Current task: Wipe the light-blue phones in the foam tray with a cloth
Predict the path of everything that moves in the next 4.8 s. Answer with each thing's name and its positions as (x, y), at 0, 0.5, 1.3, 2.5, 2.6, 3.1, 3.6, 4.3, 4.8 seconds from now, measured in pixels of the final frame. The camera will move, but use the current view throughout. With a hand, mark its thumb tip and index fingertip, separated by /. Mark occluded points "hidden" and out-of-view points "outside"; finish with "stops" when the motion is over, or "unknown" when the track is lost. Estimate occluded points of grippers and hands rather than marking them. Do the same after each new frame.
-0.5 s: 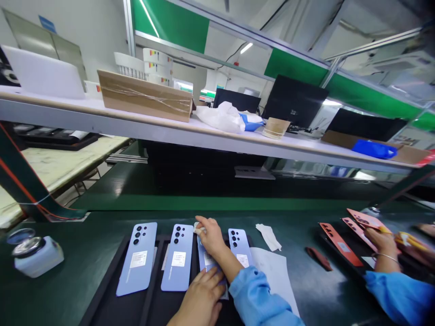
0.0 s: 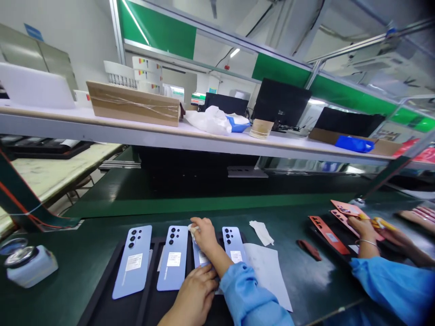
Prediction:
small white wiping cloth: (194, 229) (199, 237) (199, 223) (168, 238) (178, 240) (174, 228) (173, 225) (175, 248) (162, 239)
right hand: (195, 231)/(190, 222) (202, 238)/(194, 232) (200, 223)/(196, 219) (171, 239)/(163, 237) (177, 241)/(171, 242) (176, 225)/(171, 226) (175, 224)/(170, 223) (179, 246)/(170, 246) (164, 237)/(160, 226)

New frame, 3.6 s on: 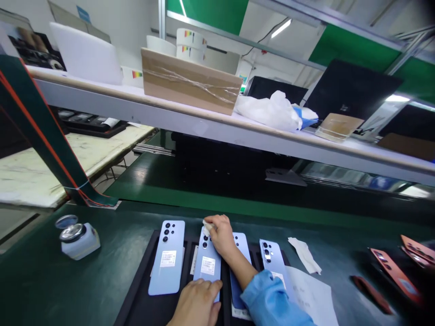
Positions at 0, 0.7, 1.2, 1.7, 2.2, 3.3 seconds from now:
small white wiping cloth: (207, 225) (211, 254) (200, 243) (172, 239) (173, 226) (169, 249)
left hand: (212, 305)/(221, 284) (214, 303)/(221, 295) (155, 254)/(150, 227) (159, 262)/(156, 225) (160, 262)/(157, 228) (158, 259)/(158, 229)
right hand: (210, 225)/(204, 223) (215, 253)/(206, 251) (202, 241)/(198, 227) (173, 240)/(162, 234) (171, 227)/(165, 224) (171, 244)/(163, 243)

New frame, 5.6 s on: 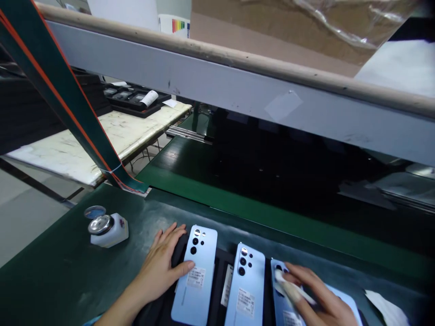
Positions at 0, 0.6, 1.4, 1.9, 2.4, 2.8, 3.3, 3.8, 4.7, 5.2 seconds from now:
small white wiping cloth: hidden (191, 230) (202, 239) (205, 229) (211, 223) hidden hidden hidden (206, 225) (212, 226)

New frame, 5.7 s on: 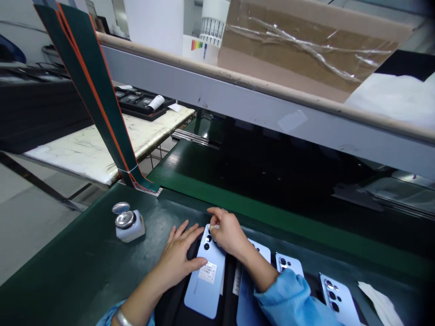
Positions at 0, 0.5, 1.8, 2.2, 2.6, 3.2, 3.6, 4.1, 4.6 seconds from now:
right hand: (217, 230)/(208, 214) (216, 228)/(208, 215) (219, 235)/(203, 221) (219, 234)/(204, 221) (219, 234)/(204, 223) (217, 228)/(207, 216) (217, 229)/(207, 219) (217, 229)/(206, 222) (216, 230)/(206, 223)

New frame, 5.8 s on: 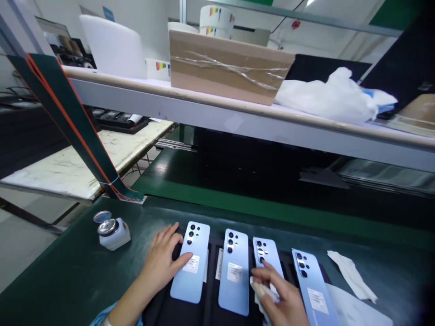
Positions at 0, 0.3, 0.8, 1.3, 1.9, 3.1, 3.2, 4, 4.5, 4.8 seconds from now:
small white wiping cloth: (262, 294) (266, 305) (279, 325) outside outside (211, 309) (212, 315) (214, 314) (218, 309) (217, 320)
light-blue phone: (191, 262) (191, 262) (200, 318) outside outside outside outside outside outside outside
left hand: (187, 253)/(182, 246) (191, 253)/(184, 249) (205, 288)/(194, 289) outside/(198, 318) outside outside/(189, 315) stops
right hand: (257, 282)/(252, 275) (265, 298)/(260, 298) (276, 314)/(273, 313) (270, 321)/(268, 323) (259, 317)/(253, 309) (216, 309)/(201, 288) (216, 308)/(201, 288) (219, 309)/(202, 289) (220, 303)/(207, 289) (223, 325)/(208, 310)

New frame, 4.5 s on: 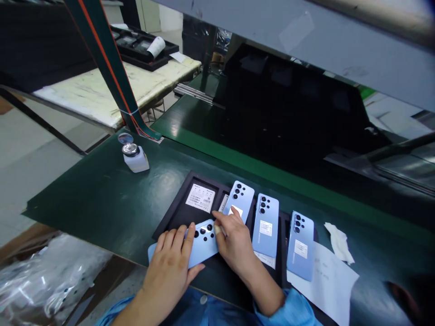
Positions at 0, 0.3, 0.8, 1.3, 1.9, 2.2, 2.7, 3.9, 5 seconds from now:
right hand: (220, 224)/(211, 213) (221, 235)/(212, 224) (214, 285)/(211, 272) (210, 291)/(207, 274) (210, 290)/(209, 277) (211, 290)/(209, 275) (213, 294)/(210, 276) (213, 294)/(210, 278) (222, 222)/(218, 223)

